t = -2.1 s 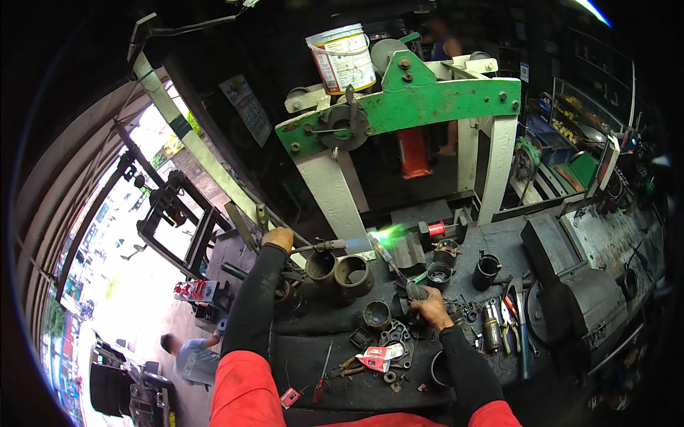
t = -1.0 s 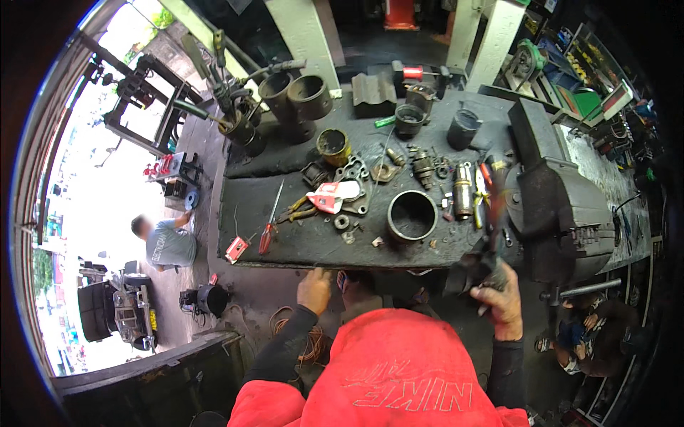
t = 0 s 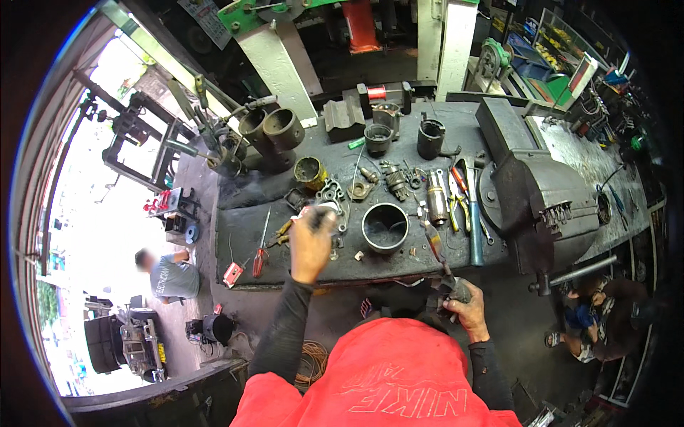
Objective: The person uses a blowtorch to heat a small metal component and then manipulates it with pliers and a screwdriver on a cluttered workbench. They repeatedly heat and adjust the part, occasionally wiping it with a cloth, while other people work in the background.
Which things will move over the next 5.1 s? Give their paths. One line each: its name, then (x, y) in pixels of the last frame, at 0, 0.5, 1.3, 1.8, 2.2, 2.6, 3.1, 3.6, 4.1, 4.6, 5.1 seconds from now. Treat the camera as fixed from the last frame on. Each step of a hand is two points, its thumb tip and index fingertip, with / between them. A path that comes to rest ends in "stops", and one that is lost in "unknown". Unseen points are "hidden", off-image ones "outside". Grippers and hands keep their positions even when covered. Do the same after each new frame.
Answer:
large copper-tipped soldering iron: (438, 251) (451, 245) (443, 247) (442, 246) (440, 247) (442, 249) (471, 241) (473, 239) (464, 241) (456, 238) (447, 243)
dark greasy rag: (449, 294) (467, 284) (461, 286) (461, 286) (460, 286) (460, 286) (479, 281) (481, 279) (477, 281) (469, 279) (467, 283)
thin solder wire: (355, 241) (423, 207) (435, 214) (437, 214) (438, 217) (426, 213) (386, 227) (359, 236) (340, 243) hidden hidden
small carbon brush with copper lead: (358, 256) (358, 256) (358, 256) (358, 256) (358, 256) (358, 256) (358, 256) (356, 260) (306, 285) (422, 224) (436, 219)
left hand: (340, 218)/(337, 217) (403, 210)/(406, 200) (411, 228)/(432, 207) (412, 226)/(434, 206) (418, 225)/(438, 210) (405, 227)/(412, 215) (334, 291)/(313, 282) (356, 264)/(349, 252) (311, 287)/(304, 285) (414, 226)/(407, 213) (424, 220)/(424, 210)
right hand: (445, 304)/(447, 292) (464, 295)/(463, 282) (458, 293)/(460, 285) (458, 293)/(461, 285) (457, 295)/(460, 286) (458, 297)/(459, 286) (475, 291)/(473, 275) (477, 288)/(476, 272) (471, 290)/(470, 277) (467, 289)/(467, 276) (462, 293)/(463, 282)

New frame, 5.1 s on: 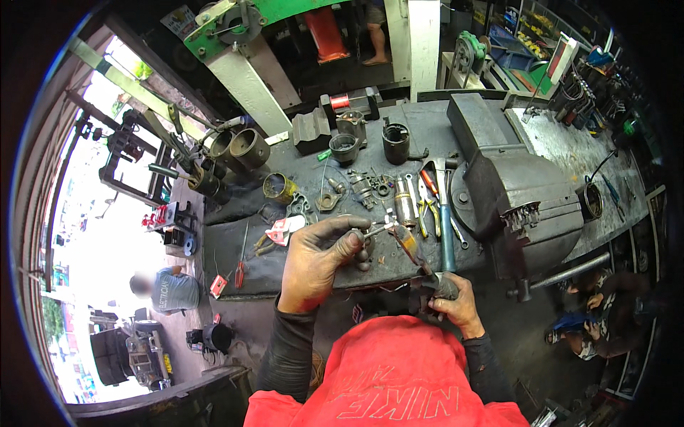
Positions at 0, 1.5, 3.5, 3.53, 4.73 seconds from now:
large copper-tipped soldering iron: (413, 251) (409, 261) (403, 268) (402, 268) (397, 263)
small carbon brush with copper lead: (364, 235) (361, 238) (355, 238) (355, 238) (351, 243)
left hand: (359, 235)/(366, 224) (355, 234)/(360, 226) (348, 262)/(348, 237) (349, 265)/(348, 239) (347, 268)/(341, 249)
right hand: (430, 301)/(432, 290) (433, 307)/(433, 294) (430, 316)/(429, 299) stops

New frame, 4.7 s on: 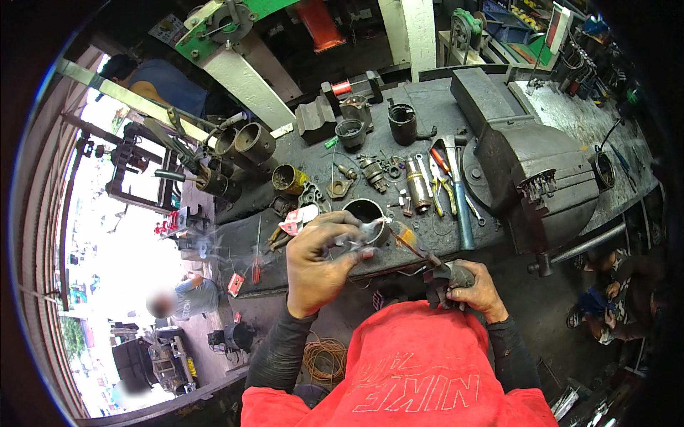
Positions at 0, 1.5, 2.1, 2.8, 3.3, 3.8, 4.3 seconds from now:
large copper-tipped soldering iron: (415, 244) (581, 206) (593, 200) (601, 182) (601, 175) (599, 170) (621, 155)
dark greasy rag: (449, 283) (634, 239) (648, 231) hidden hidden hidden hidden
small carbon brush with copper lead: (367, 226) (532, 241) (543, 227) (552, 215) (554, 214) (556, 214) (561, 210)
left hand: (365, 252)/(357, 233) (528, 249)/(527, 232) (537, 238)/(540, 217) (548, 226)/(545, 211) (550, 227)/(546, 209) (545, 232)/(547, 208) (557, 224)/(551, 206)
right hand: (450, 296)/(445, 279) (632, 259)/(633, 222) (647, 255)/(650, 210) unknown

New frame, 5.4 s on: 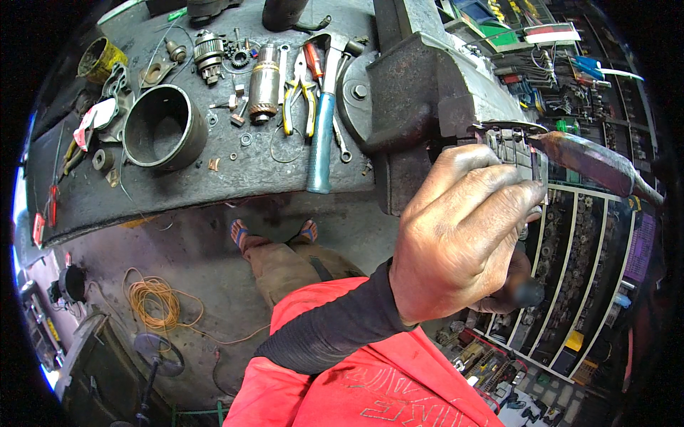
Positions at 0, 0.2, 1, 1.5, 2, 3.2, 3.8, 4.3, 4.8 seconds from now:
right hand: (470, 253)/(464, 226) (470, 253)/(464, 226) (474, 258)/(469, 231) (478, 261)/(474, 235) (478, 262)/(474, 236) (476, 263)/(473, 239) (478, 263)/(475, 239) stops

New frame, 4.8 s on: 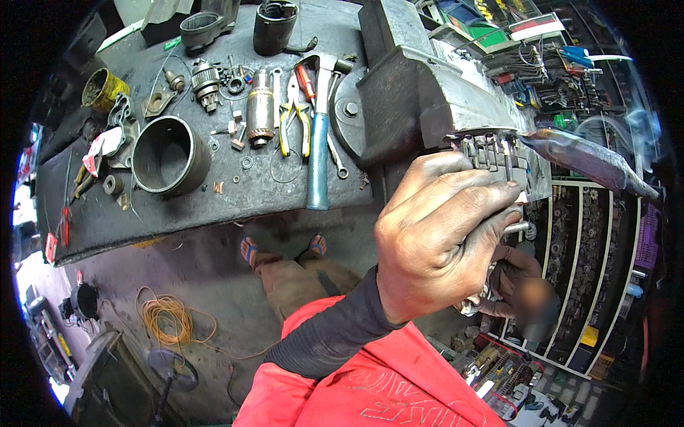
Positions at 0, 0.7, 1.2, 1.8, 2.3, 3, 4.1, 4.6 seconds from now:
large copper-tipped soldering iron: (596, 162) (568, 178) (573, 183) (597, 192) (609, 198) (607, 206) (607, 211) (607, 213)
dark greasy rag: hidden (652, 219) (658, 229) hidden hidden hidden (665, 261) (663, 260)
left hand: (503, 216)/(509, 191) (498, 216)/(504, 193) (503, 218)/(503, 190) (494, 220)/(490, 199) (496, 219)/(493, 198) (493, 218)/(490, 199) stops
right hand: (482, 266)/(477, 244) (490, 262)/(486, 240) (515, 253)/(512, 229) (648, 247)/(657, 214) unknown

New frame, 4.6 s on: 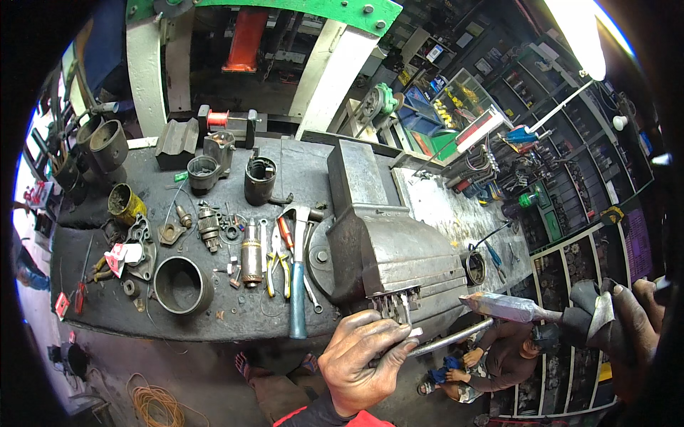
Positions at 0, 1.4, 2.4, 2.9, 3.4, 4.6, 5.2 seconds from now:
large copper-tipped soldering iron: (515, 310) (516, 314) (499, 294) (361, 244) (84, 111) (83, 116) (89, 123)
dark greasy rag: (593, 315) (586, 317) (537, 338) (358, 393) (96, 187) (90, 208) (258, 261)
left hand: (415, 341)/(404, 331) (410, 343)/(397, 332) (387, 352)/(367, 332) (113, 293)/(101, 267) (63, 302)/(63, 290) (72, 308)/(71, 295) (114, 296)/(116, 278)
right hand: (613, 315)/(619, 283) (600, 321)/(606, 293) (531, 359)/(548, 330) (358, 391)/(329, 332) (93, 180)/(101, 177) (95, 182)/(91, 191) (234, 280)/(275, 256)

